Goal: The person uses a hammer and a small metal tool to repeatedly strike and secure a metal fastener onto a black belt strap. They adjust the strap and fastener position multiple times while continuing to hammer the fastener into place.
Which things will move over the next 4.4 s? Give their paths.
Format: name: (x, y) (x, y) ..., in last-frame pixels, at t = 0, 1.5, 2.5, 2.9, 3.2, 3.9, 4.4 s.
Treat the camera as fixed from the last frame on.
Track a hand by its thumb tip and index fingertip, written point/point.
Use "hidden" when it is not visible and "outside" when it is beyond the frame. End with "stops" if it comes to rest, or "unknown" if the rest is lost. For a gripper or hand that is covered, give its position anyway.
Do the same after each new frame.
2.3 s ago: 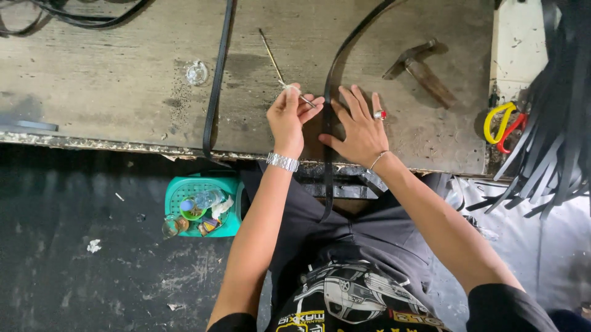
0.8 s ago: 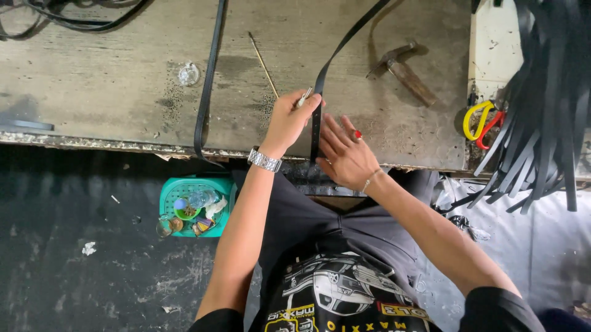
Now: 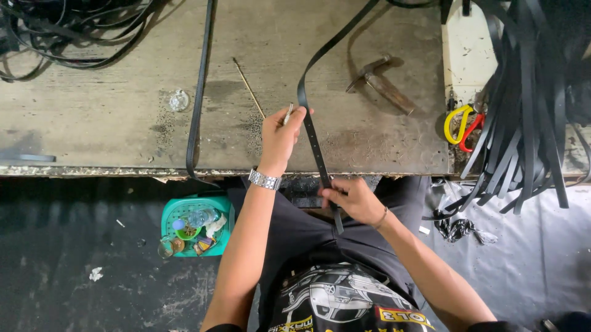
black belt strap: (309, 65) (303, 46) (236, 88) outside outside hidden hidden
small metal punch with white wrapping: (288, 114) (304, 123) stops
left hand: (303, 110)/(311, 115) (290, 72)/(292, 76) (133, 111)/(152, 111) outside/(13, 79) outside (390, 148)/(397, 150) (427, 158)/(420, 168)
right hand: (322, 192)/(325, 203) (371, 178)/(361, 178) (411, 82)/(403, 88) outside outside (433, 188)/(431, 192) (530, 198)/(555, 191)

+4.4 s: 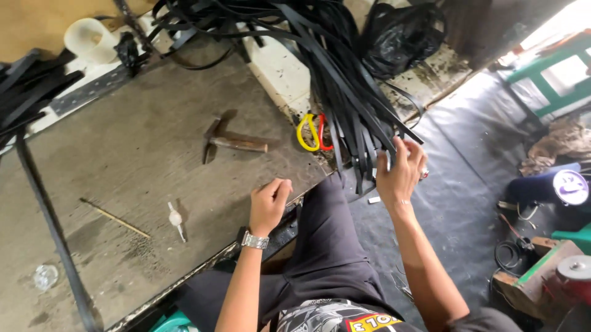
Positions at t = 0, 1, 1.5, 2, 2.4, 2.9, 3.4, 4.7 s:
black belt strap: hidden (230, 120) (144, 166) (115, 178) (125, 186) stops
small metal punch with white wrapping: (175, 219) (175, 219) (175, 219) (175, 219) (175, 219) (161, 215) (160, 223) (192, 234)
left hand: (287, 183)/(290, 193) (262, 199)/(269, 201) (223, 250)/(236, 259) (211, 239)/(201, 231) (174, 234)/(175, 232) (162, 219)/(157, 211) (167, 224)/(155, 216) (202, 230)/(196, 227)
right hand: (381, 155)/(389, 142) (277, 222)/(272, 225) (143, 125)/(138, 129) (200, 212)/(187, 205) (203, 239)/(186, 217) (205, 240)/(188, 216) (205, 237)/(191, 214) (205, 223)/(210, 219)

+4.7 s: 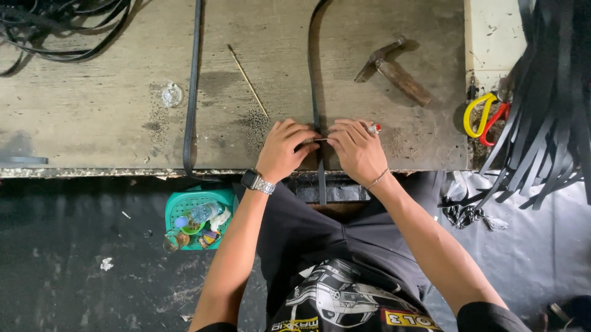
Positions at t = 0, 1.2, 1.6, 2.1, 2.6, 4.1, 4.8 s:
left hand: (321, 143)/(317, 137) (315, 143)/(313, 142) (316, 150)/(314, 139) (311, 148)/(311, 144) (313, 138)/(314, 128) (313, 140)/(310, 147) (312, 140)/(311, 144)
right hand: (326, 139)/(332, 138) (331, 142)/(333, 144) (332, 144)/(334, 145) (331, 145)/(334, 146) (343, 134)/(345, 130) (327, 143)/(326, 140) (331, 142)/(332, 141)

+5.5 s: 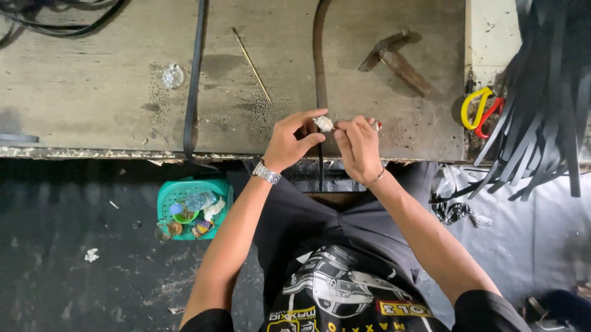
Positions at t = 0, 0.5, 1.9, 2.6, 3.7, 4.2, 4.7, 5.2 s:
small metal punch with white wrapping: (324, 124) (297, 110) (312, 102) (315, 103) (325, 114) stops
wooden-handled hammer: (399, 65) (399, 65) (399, 65) (399, 65) (396, 64) (361, 100) (364, 105) (405, 67)
left hand: (327, 134)/(325, 117) (294, 106)/(302, 102) (315, 104)/(316, 94) (317, 105)/(318, 94) (333, 119)/(333, 109) (334, 120)/(331, 107) (332, 120)/(330, 107) (336, 117)/(333, 104)
right hand: (340, 131)/(336, 130) (320, 146)/(322, 116) (325, 141)/(329, 111) (326, 140)/(329, 109) (405, 85)/(416, 74) (376, 119)/(389, 124) (378, 120)/(394, 130) (368, 111)/(371, 85)

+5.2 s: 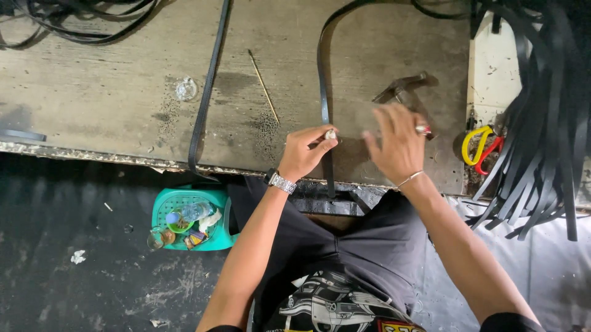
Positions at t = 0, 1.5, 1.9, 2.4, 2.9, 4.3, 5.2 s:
small metal punch with white wrapping: (331, 135) (326, 130) (330, 131) (331, 133) (329, 133) (316, 121) (328, 133)
wooden-handled hammer: (406, 96) (406, 96) (413, 100) (372, 119) (407, 102) stops
left hand: (339, 139)/(336, 126) (331, 134)/(329, 124) (335, 137)/(332, 125) (334, 139)/(331, 126) (335, 137)/(331, 126) (320, 124)/(319, 117) (334, 139)/(331, 128)
right hand: (371, 135)/(375, 111) (344, 142)/(354, 116) (406, 115)/(424, 111) (373, 145)/(385, 141) (401, 117)/(418, 111) (324, 157)/(330, 135) (405, 117)/(419, 112)

